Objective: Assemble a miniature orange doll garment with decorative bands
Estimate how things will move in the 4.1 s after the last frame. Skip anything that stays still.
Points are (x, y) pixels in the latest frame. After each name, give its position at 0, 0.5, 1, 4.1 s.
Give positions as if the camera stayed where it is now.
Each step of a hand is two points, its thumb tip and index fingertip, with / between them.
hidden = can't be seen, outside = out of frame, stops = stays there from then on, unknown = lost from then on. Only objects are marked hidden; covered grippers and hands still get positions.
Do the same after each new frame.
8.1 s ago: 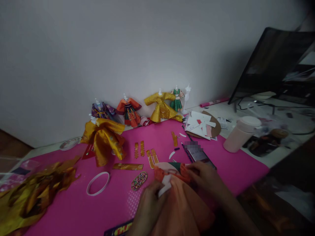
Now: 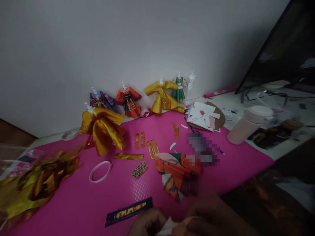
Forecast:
peach-orange skirt fabric with pale reverse: (177, 229) (175, 226) (170, 223) hidden
right hand: (183, 228)/outside (191, 233)/(185, 222) (188, 207)/(183, 216) unknown

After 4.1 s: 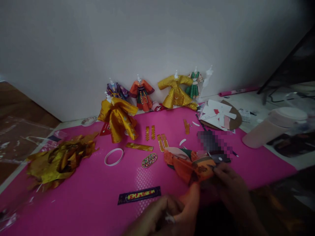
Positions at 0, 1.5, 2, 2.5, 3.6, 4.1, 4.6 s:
curved orange butterfly band: hidden (184, 190) (179, 201) (174, 210) (148, 197) (163, 192) (181, 182)

